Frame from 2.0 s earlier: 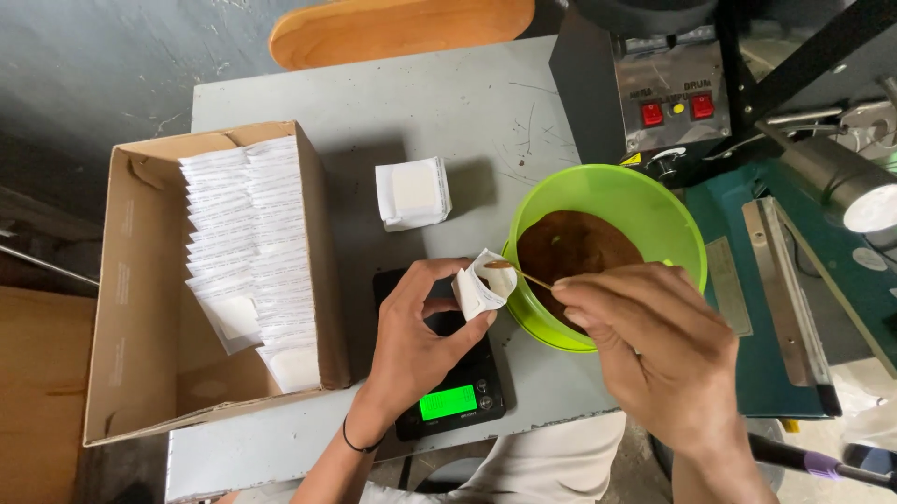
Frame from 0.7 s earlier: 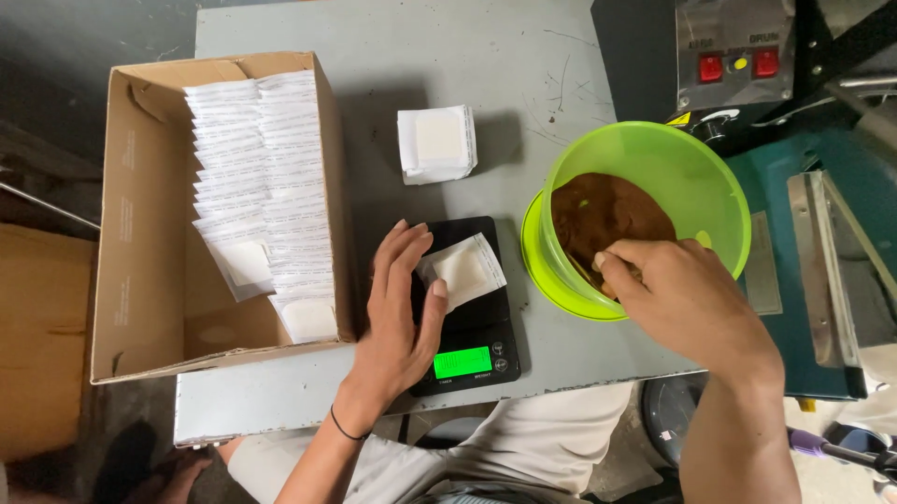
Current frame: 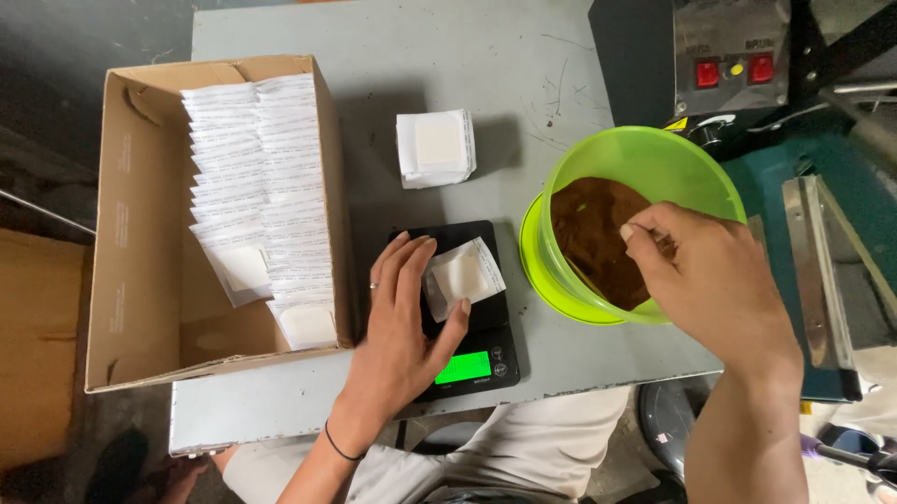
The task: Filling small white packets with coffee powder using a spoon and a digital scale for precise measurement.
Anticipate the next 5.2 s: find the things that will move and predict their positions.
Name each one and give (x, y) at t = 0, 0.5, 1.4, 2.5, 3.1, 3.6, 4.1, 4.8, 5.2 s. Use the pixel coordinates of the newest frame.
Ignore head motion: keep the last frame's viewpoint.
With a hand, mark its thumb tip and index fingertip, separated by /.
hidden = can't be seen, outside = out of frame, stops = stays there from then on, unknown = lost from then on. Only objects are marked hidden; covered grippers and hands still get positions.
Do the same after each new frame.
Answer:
white filter packet: (465, 277) (478, 272) (486, 265) (521, 247) (525, 246) (515, 252) (469, 271) (468, 283) (468, 283)
gold spoon: (622, 239) (590, 269) (619, 212) (632, 211) (659, 202) (601, 225) (613, 241) (599, 270) (599, 283)
left hand: (464, 303)/(436, 248) (485, 302)/(466, 243) (482, 293)/(480, 237) (526, 276)/(514, 223) (531, 274)/(521, 224) (522, 280)/(512, 229) (465, 291)/(459, 235) (446, 297)/(441, 255) (446, 298)/(435, 256)
right hand: (636, 235)/(628, 245) (591, 281)/(645, 301) (634, 194)/(624, 191) (649, 197)/(646, 199) (704, 180)/(699, 182) (623, 234)/(624, 226) (614, 235)/(621, 238) (611, 268)/(616, 285) (610, 275)/(615, 279)

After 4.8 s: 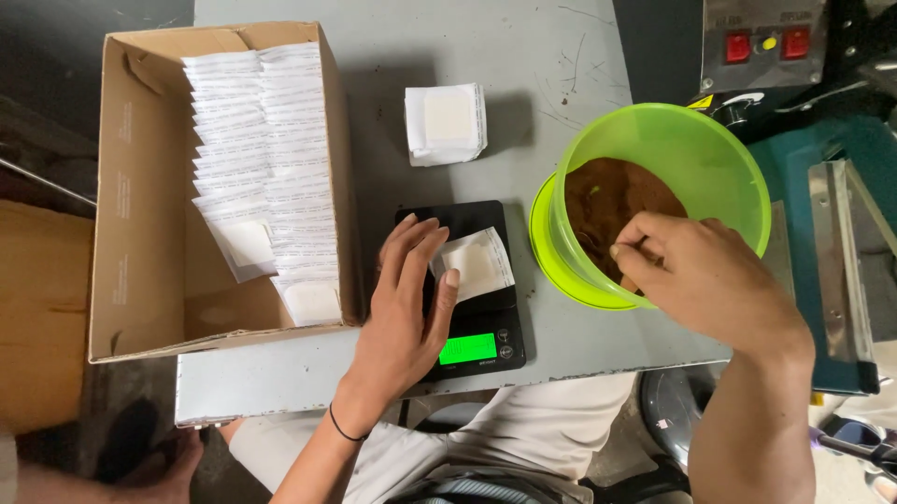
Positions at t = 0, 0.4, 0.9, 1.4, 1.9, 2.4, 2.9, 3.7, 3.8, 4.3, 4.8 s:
white filter packet: (474, 265) (474, 265) (474, 265) (478, 266) (464, 259) (458, 248) (440, 245) (443, 249) (443, 254) (234, 277) (265, 312)
gold spoon: (611, 255) (610, 268) (611, 261) (635, 285) stops
left hand: (451, 278)/(447, 235) (451, 280)/(442, 237) (485, 296)/(465, 228) (473, 289)/(464, 222) (473, 286)/(448, 220) (468, 261)/(452, 225) (484, 268)/(465, 239) (439, 285)/(459, 259) (432, 293)/(450, 282) (244, 293)/(194, 310) (234, 318)/(239, 320)
right hand: (623, 253)/(628, 271) (622, 261)/(626, 265) (630, 246)/(631, 258) (515, 306)/(516, 257) (475, 274)/(484, 275) (483, 239)/(479, 218) (456, 224)/(454, 187) (476, 218)/(476, 233) (477, 223)/(478, 241) (268, 256)/(276, 261) (287, 306)/(308, 313)

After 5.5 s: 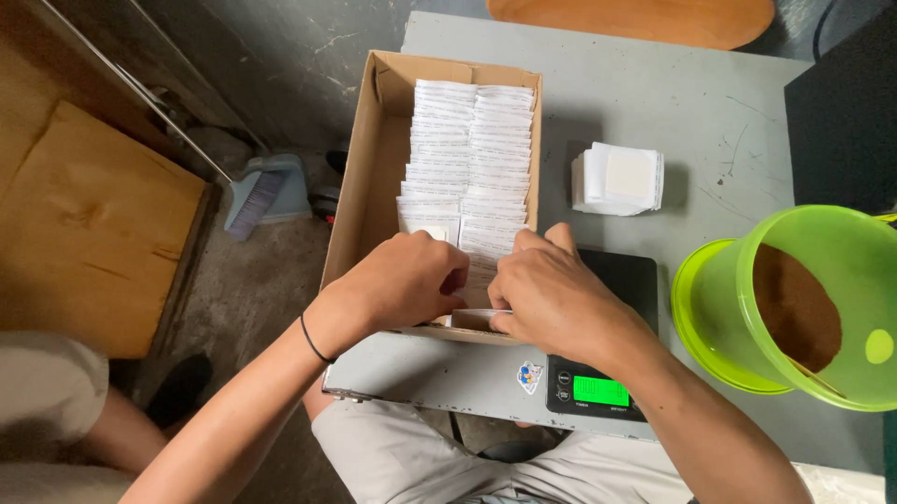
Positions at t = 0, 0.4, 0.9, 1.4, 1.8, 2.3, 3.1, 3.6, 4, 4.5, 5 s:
left hand: (459, 303)/(455, 287) (459, 286)/(456, 282) (440, 322)/(437, 304) (467, 330)/(440, 309) (471, 330)/(446, 309) (460, 309)/(441, 292) (605, 192)/(615, 166) (613, 211)/(615, 163) (614, 211)/(614, 174) stops
right hand: (500, 322)/(528, 330) (500, 317)/(524, 320) (503, 317)/(515, 316) (524, 263)/(551, 210) (524, 265)/(544, 222) (532, 270)/(556, 227) (646, 187)/(685, 169) (646, 184)/(676, 164) stops

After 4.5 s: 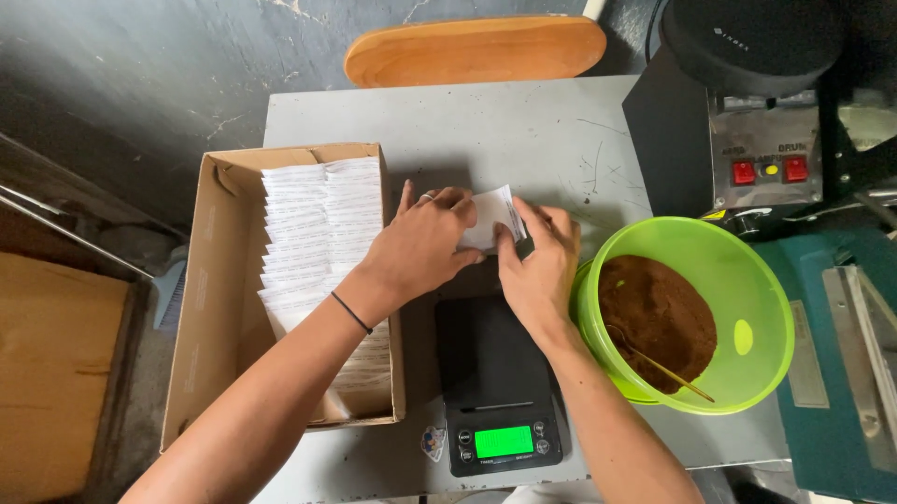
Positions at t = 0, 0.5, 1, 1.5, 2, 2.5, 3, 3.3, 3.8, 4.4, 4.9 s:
white filter packet: (489, 218) (489, 218) (491, 217) (491, 216) (492, 218) (486, 216) (492, 212) (484, 226) (489, 237) (497, 274) (497, 265)
left hand: (473, 257)/(469, 227) (474, 257)/(469, 226) (473, 256)/(468, 228) (473, 255)/(467, 226) (473, 257)/(469, 228) (474, 251)/(469, 223) (503, 208)/(474, 222) (506, 226)/(485, 235) (485, 230)/(482, 227) (509, 278)/(501, 292) (513, 271)/(517, 286)
right hand: (499, 226)/(514, 202) (499, 229)/(514, 202) (499, 230)/(515, 203) (502, 230)/(513, 202) (509, 228)/(517, 208) (511, 225)/(518, 208) (509, 233)/(515, 223) (510, 242)/(520, 237) (509, 262)/(518, 251) (524, 284)/(510, 273) (533, 281)/(518, 270)

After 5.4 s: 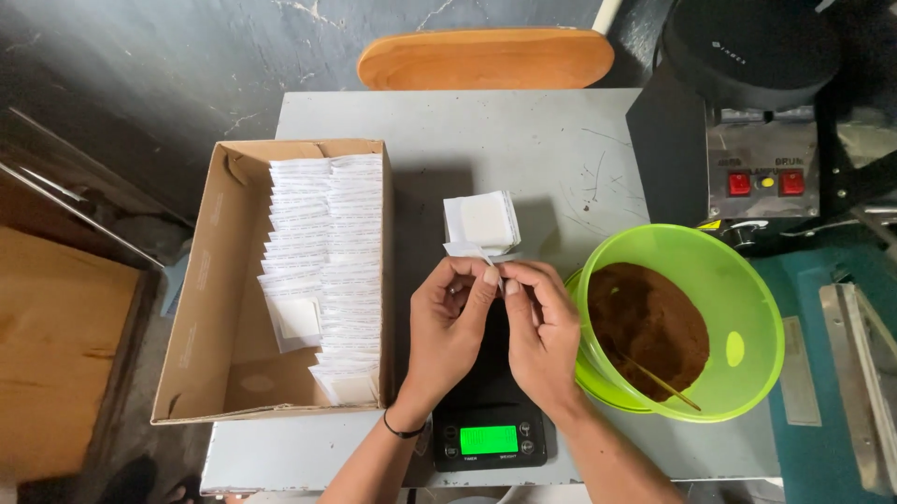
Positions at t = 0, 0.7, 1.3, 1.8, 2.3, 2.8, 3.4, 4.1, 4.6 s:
white filter packet: (476, 258) (469, 272) (481, 275) (488, 278) (479, 283) (517, 303) (530, 341) (553, 342) (570, 334)
left hand: (493, 270)/(495, 280) (478, 280)/(481, 292) (476, 288)/(471, 297) (490, 299)/(479, 306) (437, 279)/(441, 250) (478, 336)/(491, 259) (540, 352)/(541, 311) (551, 355)/(562, 304) (574, 357)/(576, 306)
right hand: (516, 281)/(498, 266) (491, 295)/(487, 275) (507, 285)/(490, 294) (498, 288)/(480, 280) (495, 292)/(474, 289) (529, 326)/(529, 318) (536, 363)/(550, 366) (534, 385)/(570, 354) (709, 302)/(705, 307)

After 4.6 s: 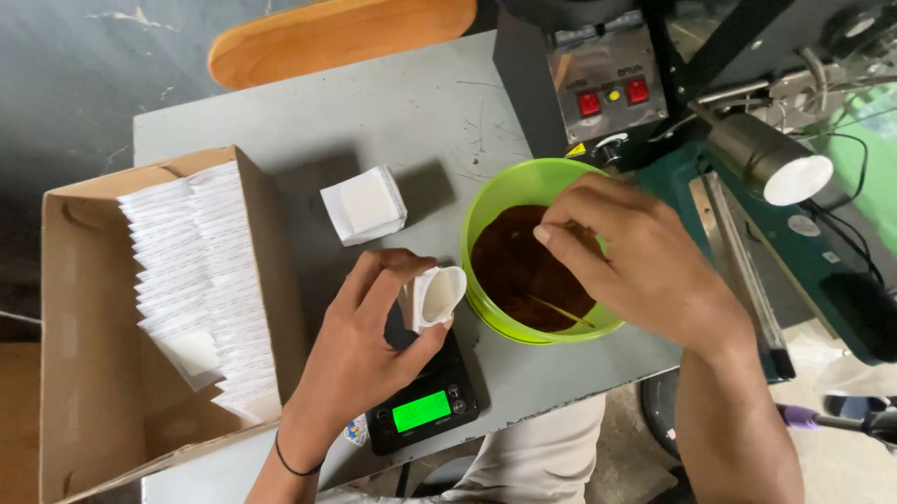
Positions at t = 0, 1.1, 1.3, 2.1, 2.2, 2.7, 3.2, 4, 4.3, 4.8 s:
gold spoon: (559, 309) (558, 197) (509, 229) (547, 247) (548, 239) (558, 210) (485, 281) (539, 244) (564, 216) (531, 221)
white filter packet: (433, 297) (455, 292) (457, 294) (447, 293) (447, 291) (454, 278) stops
left hand: (442, 318)/(432, 268) (466, 317)/(453, 263) (469, 318)/(458, 264) (455, 318)/(447, 262) (458, 316)/(443, 260) (468, 307)/(443, 250) (473, 301)/(446, 255) (465, 305)/(442, 259) (470, 303)/(442, 254) (474, 302)/(446, 254)
right hand: (545, 232)/(550, 236) (570, 192)/(563, 189) (519, 225)/(506, 229) (559, 218)/(552, 246) (565, 213)/(555, 234) (601, 167)/(579, 189) (534, 278)/(500, 284) (549, 220)/(541, 237) (589, 185)/(574, 195) (555, 190)/(540, 196)

